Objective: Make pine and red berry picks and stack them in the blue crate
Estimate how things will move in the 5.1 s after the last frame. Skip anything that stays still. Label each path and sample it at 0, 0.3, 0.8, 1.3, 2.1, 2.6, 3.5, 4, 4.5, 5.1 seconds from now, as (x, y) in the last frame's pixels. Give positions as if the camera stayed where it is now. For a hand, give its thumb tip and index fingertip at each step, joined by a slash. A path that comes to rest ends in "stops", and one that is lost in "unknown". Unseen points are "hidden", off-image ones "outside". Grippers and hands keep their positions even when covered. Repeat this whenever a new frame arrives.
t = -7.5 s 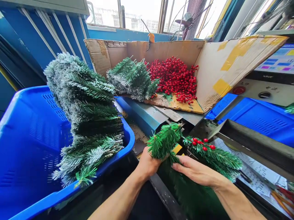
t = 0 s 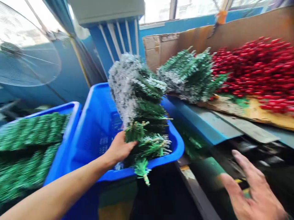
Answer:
frosted pine sprig bundle: (133, 136) (125, 141) (119, 139) outside (256, 197) (252, 199) (243, 211) (239, 216) (246, 215) (246, 215)
left hand: (138, 141)/(140, 139) (138, 147)/(138, 140) (132, 144)/(131, 139) (19, 81)/(33, 102) (266, 175)/(255, 167) (264, 182)/(248, 171) (259, 185)/(251, 191) (245, 180)/(236, 179) (237, 176)/(234, 173) (226, 171)/(228, 171)
right hand: (218, 172)/(231, 153) (148, 169)/(135, 155) (135, 170)/(129, 153) (137, 152)/(131, 144) (268, 186)/(244, 161) (266, 173)/(250, 162) (257, 201)/(240, 185) (266, 210)/(250, 193) (240, 184)/(235, 176) (236, 187)/(230, 179)

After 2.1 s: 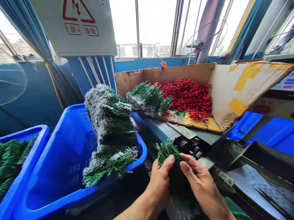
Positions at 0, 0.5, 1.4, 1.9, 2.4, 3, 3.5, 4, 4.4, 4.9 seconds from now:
frosted pine sprig bundle: (174, 171) (181, 177) (181, 190) (179, 194) (183, 192) (184, 193) (181, 190) (184, 193) (176, 175) (173, 170)
left hand: (171, 156)/(173, 154) (181, 163)/(181, 160) (185, 167)/(185, 174) (178, 167)/(178, 169) (176, 166)/(177, 165) (172, 164)/(175, 165) (174, 164)/(177, 163) (177, 165)/(180, 164) (165, 156)/(168, 159) (168, 159)/(171, 163)
right hand: (177, 163)/(173, 153) (184, 158)/(182, 154) (188, 180)/(182, 173) (191, 184)/(184, 176) (180, 171)/(181, 168) (179, 175)/(179, 171) (180, 175)/(176, 168) (183, 178)/(175, 171) (190, 126)/(187, 125) (195, 99)/(194, 100)

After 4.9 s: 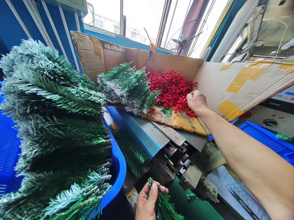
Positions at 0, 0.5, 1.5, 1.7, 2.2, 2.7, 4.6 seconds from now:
bunch of green pine sprigs: (133, 155) (133, 155) (133, 155) (133, 155) (133, 155) (133, 155) (151, 173)
frosted pine sprig bundle: (164, 203) (178, 211) outside outside outside (236, 215) outside
left hand: (157, 185)/(160, 187) (166, 177)/(168, 181) (164, 180)/(168, 179) (168, 185)/(172, 184) (186, 197)/(183, 187) outside/(191, 218) (161, 190)/(150, 173)

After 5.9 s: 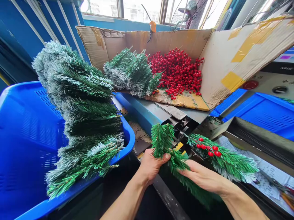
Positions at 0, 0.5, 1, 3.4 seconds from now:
bunch of green pine sprigs: (163, 141) (159, 137) (137, 125) hidden
few green pine sprigs: (188, 177) (182, 164) (182, 130) hidden
left hand: (172, 156)/(172, 153) (167, 147)/(166, 150) (150, 131)/(136, 126) (94, 163)/(99, 156)
right hand: (179, 171)/(179, 171) (176, 156)/(166, 150) (187, 133)/(183, 130) unknown

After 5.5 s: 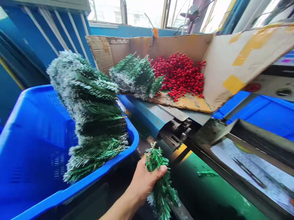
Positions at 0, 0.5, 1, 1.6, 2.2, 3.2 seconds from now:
frosted pine sprig bundle: (159, 178) (162, 187) (164, 182) (161, 172) (157, 174) (144, 189)
left hand: (167, 167)/(162, 163) (160, 172)/(159, 166) (156, 157)/(156, 158) (159, 156)/(157, 156) (155, 151)/(157, 153) (145, 156)/(144, 156)

